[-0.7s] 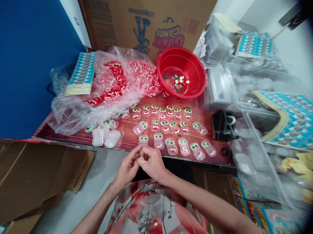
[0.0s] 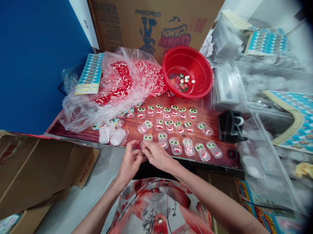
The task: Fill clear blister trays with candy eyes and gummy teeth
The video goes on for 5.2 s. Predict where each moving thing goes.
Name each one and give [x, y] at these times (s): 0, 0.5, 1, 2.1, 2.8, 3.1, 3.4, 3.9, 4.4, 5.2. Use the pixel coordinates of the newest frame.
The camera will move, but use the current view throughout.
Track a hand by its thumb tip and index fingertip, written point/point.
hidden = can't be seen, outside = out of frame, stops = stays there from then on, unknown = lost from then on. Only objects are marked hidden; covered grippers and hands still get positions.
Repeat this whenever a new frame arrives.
clear blister lid: [141, 150] [139, 146] [138, 146] [138, 156] [139, 163] [140, 169] [141, 171] [140, 175] [143, 177] [142, 177]
clear blister lid: [142, 150] [139, 146] [138, 145] [139, 156] [140, 163] [141, 169] [141, 171] [141, 175] [143, 177] [143, 177]
left hand: [144, 154]/[140, 144] [138, 154]/[138, 141] [140, 151]/[140, 143] [139, 165]/[142, 161] [141, 171]/[140, 168] [140, 176]/[142, 173] [142, 175]/[143, 173] [143, 174]/[143, 174] [145, 178]/[144, 177] [142, 175]/[143, 173]
right hand: [145, 150]/[145, 154] [142, 151]/[142, 153] [141, 152]/[144, 153] [142, 163]/[143, 165] [139, 166]/[143, 169] [143, 172]/[143, 175] [142, 171]/[144, 175] [141, 170]/[143, 174] [143, 176]/[145, 178] [142, 171]/[144, 174]

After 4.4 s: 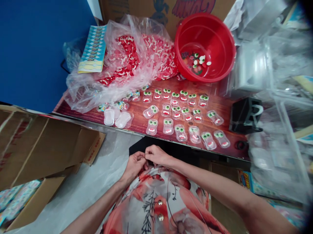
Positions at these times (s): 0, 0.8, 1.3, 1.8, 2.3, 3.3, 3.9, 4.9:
clear blister lid: [146, 159] [146, 159] [146, 156] [146, 156] [146, 155] [145, 149] [143, 150] [161, 122]
clear blister lid: [146, 159] [146, 159] [147, 156] [147, 156] [147, 155] [146, 149] [153, 151] [169, 124]
left hand: [148, 160]/[147, 159] [145, 157]/[146, 155] [146, 153]/[147, 152] [146, 153]/[146, 152] [147, 152]/[147, 149] [144, 155]/[146, 147] [139, 150]/[141, 142] [168, 115]/[164, 123]
right hand: [146, 158]/[148, 160] [145, 153]/[147, 156] [146, 151]/[148, 154] [146, 152]/[148, 155] [147, 152]/[148, 155] [148, 154]/[148, 156] [155, 150]/[158, 152] [169, 122]/[171, 114]

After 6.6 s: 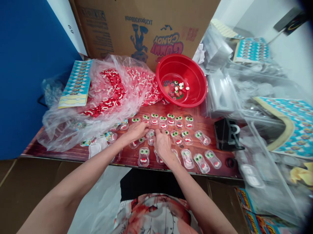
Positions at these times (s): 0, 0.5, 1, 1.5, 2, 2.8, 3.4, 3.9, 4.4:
clear blister lid: hidden hidden hidden [159, 145] [167, 139] [165, 137] stops
left hand: [148, 130]/[148, 132] [149, 129]/[147, 131] [149, 127]/[146, 129] [159, 143]/[159, 144] [152, 141]/[152, 132] [155, 139]/[158, 133] [162, 138]/[164, 132] stops
right hand: [157, 136]/[155, 134] [157, 137]/[153, 133] [153, 140]/[151, 134] [160, 148]/[158, 144] [170, 133]/[165, 131] [167, 138]/[167, 134] [169, 137]/[168, 133] [174, 136]/[170, 133] [170, 140]/[166, 137]

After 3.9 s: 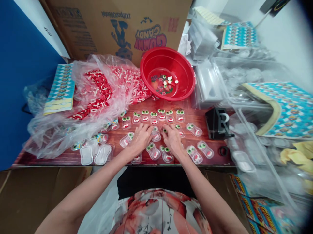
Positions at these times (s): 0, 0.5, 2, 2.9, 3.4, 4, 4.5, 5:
clear blister lid: [103, 155] [103, 155] [94, 153] [170, 135] [167, 130] [164, 133] stops
left hand: [153, 136]/[154, 129] [153, 135]/[155, 129] [102, 150]/[99, 151] [169, 135]/[171, 137] [161, 127]/[165, 127] [160, 128]/[159, 131] [163, 123]/[160, 126] [161, 126]/[160, 128]
right hand: [165, 131]/[161, 128] [161, 136]/[158, 133] [117, 157]/[115, 153] [173, 140]/[175, 131] [169, 136]/[171, 131] [164, 137]/[168, 133] [167, 133]/[168, 129] [162, 137]/[167, 130]

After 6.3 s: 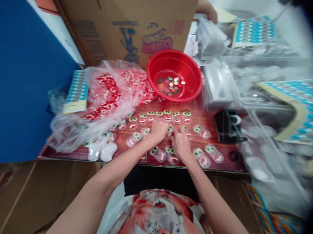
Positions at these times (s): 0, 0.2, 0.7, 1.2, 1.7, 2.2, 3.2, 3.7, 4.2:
nested clear blister lids: [108, 151] [108, 151] [106, 149] [129, 150] [144, 147] [147, 141] [143, 146] [141, 147] [141, 148]
clear blister lid: hidden hidden hidden [135, 154] [156, 150] [167, 139] [154, 156] [155, 157] [154, 158]
right hand: [173, 136]/[170, 132] [172, 135]/[170, 131] [140, 151]/[137, 147] [131, 152]/[131, 145] [158, 143]/[160, 145] [169, 143]/[168, 141] [149, 149]/[151, 148] [148, 150]/[152, 150] [148, 150]/[151, 151]

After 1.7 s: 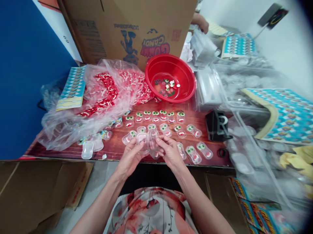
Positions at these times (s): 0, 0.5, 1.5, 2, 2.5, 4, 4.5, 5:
nested clear blister lids: [143, 143] [146, 137] [142, 142] [140, 142] [140, 143] [138, 148] [136, 149] [135, 151]
clear blister lid: [154, 146] [165, 136] [152, 150] [153, 151] [153, 152] hidden hidden hidden
left hand: [144, 143]/[144, 138] [155, 138]/[149, 136] [148, 146]/[146, 133] [150, 151]/[148, 136] [150, 151]/[148, 136] [147, 151]/[147, 138] [140, 152]/[146, 147] [142, 153]/[142, 145]
right hand: [156, 139]/[158, 141] [166, 139]/[166, 138] [149, 144]/[150, 143] [148, 144]/[151, 145] [147, 144]/[150, 146] [147, 147]/[145, 149] [144, 150]/[145, 152] [143, 151]/[144, 153]

